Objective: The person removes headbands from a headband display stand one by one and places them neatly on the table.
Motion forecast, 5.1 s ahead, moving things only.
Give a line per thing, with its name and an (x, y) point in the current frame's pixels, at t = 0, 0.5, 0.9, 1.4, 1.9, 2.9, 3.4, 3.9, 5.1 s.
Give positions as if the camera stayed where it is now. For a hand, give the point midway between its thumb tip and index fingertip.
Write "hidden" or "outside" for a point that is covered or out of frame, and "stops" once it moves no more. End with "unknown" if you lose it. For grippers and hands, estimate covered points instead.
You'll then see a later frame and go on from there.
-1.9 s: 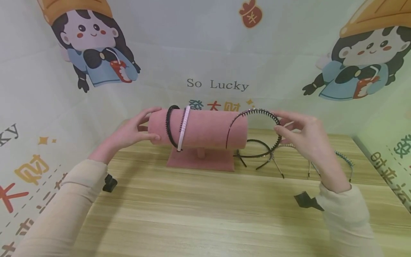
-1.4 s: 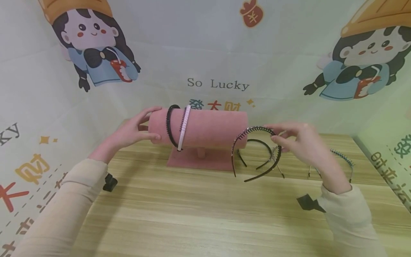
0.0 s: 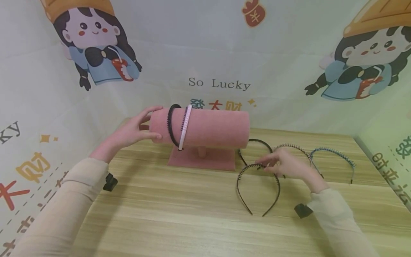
thin black beaded headband: (257, 165) (257, 169) (257, 172) (257, 171) (258, 170) (257, 168) (257, 169) (258, 170) (273, 179)
right hand: (251, 164) (252, 169) (251, 170) (252, 168) (252, 168) (252, 167) (252, 167) (252, 168) (257, 155)

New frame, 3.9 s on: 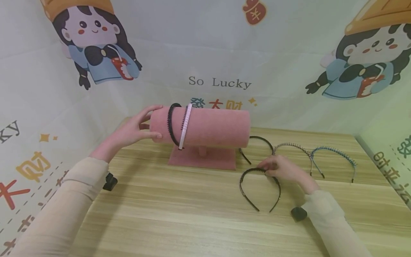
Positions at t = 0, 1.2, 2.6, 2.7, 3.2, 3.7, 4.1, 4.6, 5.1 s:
thin black beaded headband: (258, 169) (276, 180) stops
pale pink toothed headband: (186, 122) (186, 122) (186, 122) (186, 122) (186, 122) (186, 122) (186, 121) (189, 121) (196, 118)
right hand: (253, 167) (257, 154) (221, 108) (215, 105) (194, 101) (182, 105) (180, 111) (181, 117) (187, 118)

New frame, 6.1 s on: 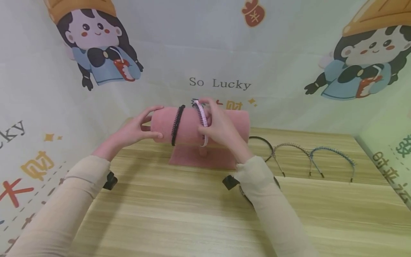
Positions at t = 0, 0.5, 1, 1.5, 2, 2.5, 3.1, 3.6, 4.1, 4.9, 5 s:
pale pink toothed headband: (204, 116) (212, 116) (217, 116) (222, 116) (229, 116) (240, 113) (250, 110) (252, 111) (256, 108) (267, 103) (268, 105)
right hand: (196, 116) (205, 120) (211, 121) (216, 121) (221, 122) (232, 117) (241, 117) (242, 117) (247, 116) (256, 114) (256, 114)

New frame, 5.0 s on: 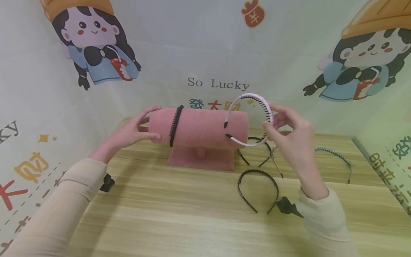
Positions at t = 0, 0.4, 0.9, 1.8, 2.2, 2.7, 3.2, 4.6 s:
pale pink toothed headband: (267, 106) (266, 107) (267, 107) (264, 115) (267, 126) (276, 142) (287, 158) (303, 177)
right hand: (256, 115) (255, 115) (257, 116) (262, 123) (266, 131) (273, 144) (282, 158) (296, 176)

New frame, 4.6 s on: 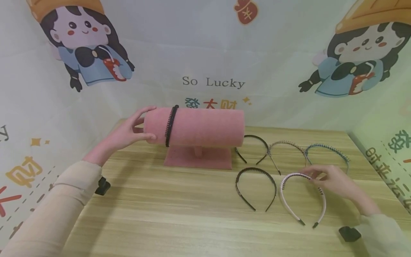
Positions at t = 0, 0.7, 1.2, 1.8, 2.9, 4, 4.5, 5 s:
right hand: (293, 173) (292, 174) (292, 173) (293, 175) (297, 174) (289, 154) (268, 132) (239, 110)

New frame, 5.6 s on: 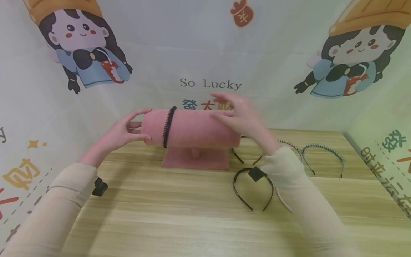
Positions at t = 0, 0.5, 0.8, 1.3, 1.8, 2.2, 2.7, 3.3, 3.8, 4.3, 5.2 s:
thick black toothed headband: (168, 126) (168, 126) (168, 126) (168, 124) (168, 123) (169, 123) (174, 123) (178, 121) (182, 121) (194, 120) (205, 119)
right hand: (205, 106) (180, 108) (172, 110) (167, 115) (164, 120) (164, 121) (168, 121) (173, 119) (177, 120) (189, 121) (199, 122)

